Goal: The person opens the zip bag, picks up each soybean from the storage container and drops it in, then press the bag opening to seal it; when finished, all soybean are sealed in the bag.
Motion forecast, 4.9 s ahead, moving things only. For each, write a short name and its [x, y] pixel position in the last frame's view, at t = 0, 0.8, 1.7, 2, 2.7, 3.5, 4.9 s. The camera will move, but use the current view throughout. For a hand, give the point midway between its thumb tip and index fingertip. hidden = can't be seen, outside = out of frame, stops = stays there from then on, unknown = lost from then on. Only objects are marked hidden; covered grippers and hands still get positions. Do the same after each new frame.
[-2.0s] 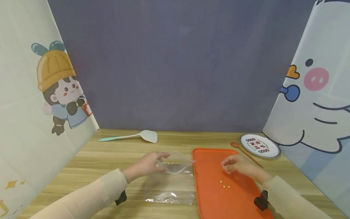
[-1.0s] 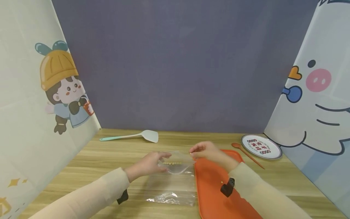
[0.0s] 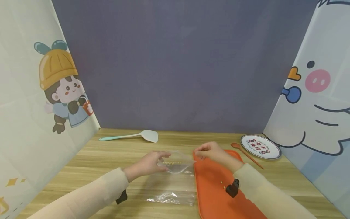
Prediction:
soybean: [221, 182] [221, 182] [222, 182] [221, 179] [204, 158] hidden hidden
right hand: [197, 154] [221, 173] [222, 184] [222, 181] [206, 159] [186, 155] [229, 176]

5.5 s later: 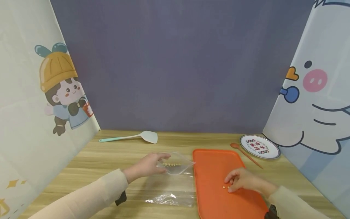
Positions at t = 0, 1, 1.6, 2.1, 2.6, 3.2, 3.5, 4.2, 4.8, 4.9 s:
soybean: [229, 187] [227, 175] [211, 158] hidden hidden hidden hidden hidden hidden hidden
right hand: [229, 189] [228, 176] [211, 158] [189, 154] [190, 153] [213, 159] [222, 170] [227, 189] stops

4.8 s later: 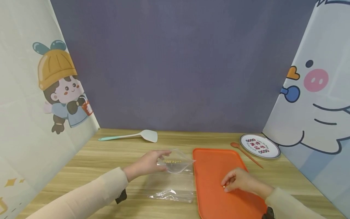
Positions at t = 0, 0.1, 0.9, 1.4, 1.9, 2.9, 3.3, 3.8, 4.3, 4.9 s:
soybean: [224, 186] [224, 186] [202, 160] hidden hidden hidden hidden hidden hidden hidden
left hand: [170, 162] [170, 162] [171, 162] [172, 161] [171, 161] [161, 152] [157, 146] [155, 148] [158, 147] [191, 149]
right hand: [225, 190] [225, 189] [203, 162] [185, 154] [189, 154] [194, 153] [194, 149] [192, 150] stops

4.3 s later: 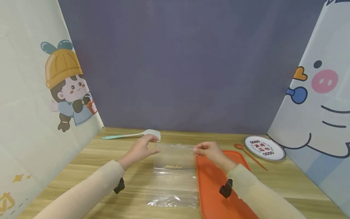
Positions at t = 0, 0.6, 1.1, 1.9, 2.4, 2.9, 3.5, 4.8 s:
clear zip bag with soybeans: [175, 158] [176, 160] [176, 161] [175, 161] [176, 159] [176, 160] [176, 161] [166, 160]
left hand: [161, 146] [194, 150] [192, 153] [183, 150] [171, 148] [162, 148] [156, 149] [149, 149]
right hand: [195, 150] [194, 151] [193, 154] [196, 153] [197, 153] [198, 153] [197, 153] [186, 149]

